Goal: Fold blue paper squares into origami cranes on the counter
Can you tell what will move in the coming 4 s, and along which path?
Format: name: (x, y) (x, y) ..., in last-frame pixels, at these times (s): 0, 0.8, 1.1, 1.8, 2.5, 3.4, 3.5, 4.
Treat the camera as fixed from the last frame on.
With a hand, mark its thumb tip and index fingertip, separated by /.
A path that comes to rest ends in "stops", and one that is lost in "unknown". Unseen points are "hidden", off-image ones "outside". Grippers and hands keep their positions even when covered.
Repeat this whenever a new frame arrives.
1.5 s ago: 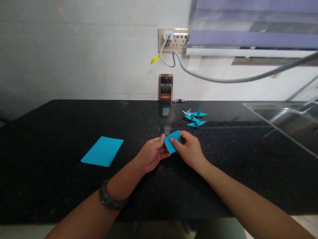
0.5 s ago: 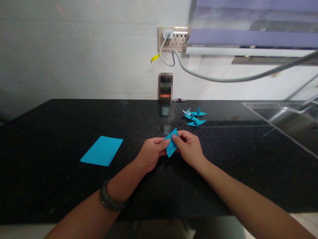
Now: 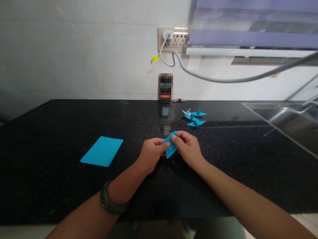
partly folded blue origami paper: (171, 144) (172, 146) (171, 146) (167, 149) stops
left hand: (172, 143)/(171, 144) (174, 145)/(172, 146) (174, 146)/(172, 146) (167, 144)/(167, 132) (173, 145)/(170, 148) (174, 152)/(173, 154) (174, 152)/(174, 155) (173, 151)/(170, 154)
right hand: (171, 136)/(171, 139) (172, 136)/(172, 140) (172, 135)/(173, 141) (168, 146)/(170, 151) (167, 144)/(167, 141) (168, 143)/(170, 145) (168, 143)/(170, 145) (171, 137)/(173, 144)

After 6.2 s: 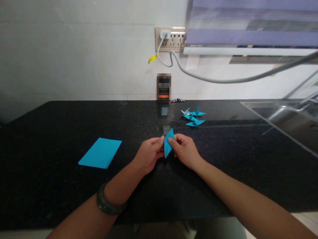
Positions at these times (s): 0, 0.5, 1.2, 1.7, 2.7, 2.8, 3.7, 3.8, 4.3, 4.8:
left hand: (167, 137)/(168, 142) (168, 140)/(168, 142) (170, 142)/(168, 145) stops
right hand: (168, 138)/(170, 146) (168, 140)/(168, 141) (171, 137)/(169, 136) (173, 134)/(173, 141) (168, 138)/(168, 140) (168, 138)/(169, 141) (170, 138)/(167, 136) (169, 138)/(167, 137) (170, 137)/(169, 139) (169, 136)/(170, 141)

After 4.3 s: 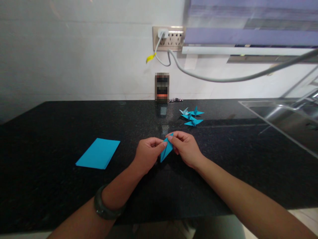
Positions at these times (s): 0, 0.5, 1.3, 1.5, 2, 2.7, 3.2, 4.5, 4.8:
partly folded blue origami paper: (167, 148) (167, 148) (167, 147) (166, 147) (167, 149) (170, 143) (168, 141) (164, 141) (164, 141)
left hand: (168, 143)/(167, 146) (168, 144)/(168, 146) (167, 143)/(166, 146) (168, 142)/(167, 147) (168, 143)/(167, 147) (171, 146)/(171, 144) (171, 144)/(170, 153) (172, 147)/(172, 144) (168, 143)/(169, 145)
right hand: (168, 136)/(167, 139) (167, 136)/(168, 140) (176, 127)/(164, 136) (169, 135)/(164, 136) (166, 138)/(169, 146) (171, 134)/(173, 142) (170, 135)/(171, 144) (169, 142)/(167, 137) (170, 139)/(167, 137)

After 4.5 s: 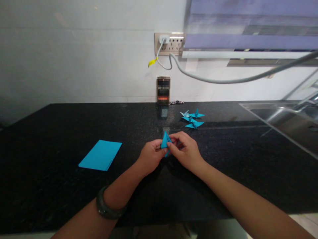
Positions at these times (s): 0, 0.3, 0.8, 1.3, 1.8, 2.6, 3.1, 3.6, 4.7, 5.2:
partly folded blue origami paper: (165, 143) (165, 143) (167, 142) (167, 141) (166, 140) (168, 140) (165, 142) (164, 145) (164, 148) (168, 154)
left hand: (173, 149)/(173, 146) (169, 145)/(170, 147) (170, 145)/(173, 147) (170, 146)/(174, 142) (169, 144)/(174, 140) (167, 140)/(172, 141) (164, 140)/(169, 140) (166, 140)/(171, 141) (166, 141)/(170, 139) (172, 152)/(168, 137)
right hand: (170, 144)/(168, 139) (171, 141)/(168, 139) (172, 139)/(169, 138) (172, 142)/(169, 141) (172, 141)/(168, 142) (172, 141)/(172, 140) (171, 145)/(166, 144) (167, 152)/(161, 151) (169, 144)/(170, 139) (165, 148)/(166, 151)

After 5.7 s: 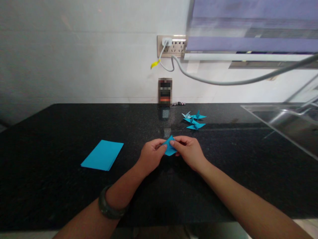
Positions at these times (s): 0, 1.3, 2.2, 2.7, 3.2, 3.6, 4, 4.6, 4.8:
partly folded blue origami paper: (169, 147) (174, 148) (171, 147) (171, 148) (169, 148) (168, 147) (164, 143) (168, 148) (168, 149)
left hand: (169, 145)/(172, 144) (172, 146)/(177, 144) (170, 143)/(173, 142) (172, 146)/(174, 144) (170, 147)/(171, 148) (166, 144)/(168, 146) (164, 142)/(165, 146) (171, 146)/(171, 148) (170, 147)/(172, 151)
right hand: (169, 142)/(169, 143) (174, 140)/(172, 141) (172, 141)/(169, 143) (172, 140)/(168, 143) (170, 143)/(167, 140) (171, 144)/(172, 150) (168, 145)/(170, 146) stops

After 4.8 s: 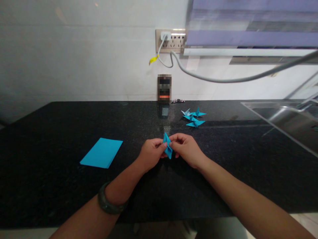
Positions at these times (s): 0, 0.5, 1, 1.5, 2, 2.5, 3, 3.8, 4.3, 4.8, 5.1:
partly folded blue origami paper: (167, 146) (167, 149) (163, 142) (163, 140) (166, 139) (166, 141) (167, 143) (166, 140) (167, 140) (166, 142) (165, 143)
left hand: (169, 144)/(171, 148) (170, 143)/(169, 144) (163, 137)/(159, 138) (163, 137)/(160, 137) (163, 142)/(161, 141) (169, 145)/(168, 145) (171, 147)/(167, 150) (174, 146)/(167, 138) (165, 135)/(170, 141) (166, 138)/(168, 140) (165, 139)/(168, 139)
right hand: (169, 144)/(167, 142) (168, 146)/(168, 143) (171, 136)/(171, 140) (165, 146)/(169, 147) (171, 141)/(169, 142) (170, 139)/(169, 141) (168, 139)/(169, 141) stops

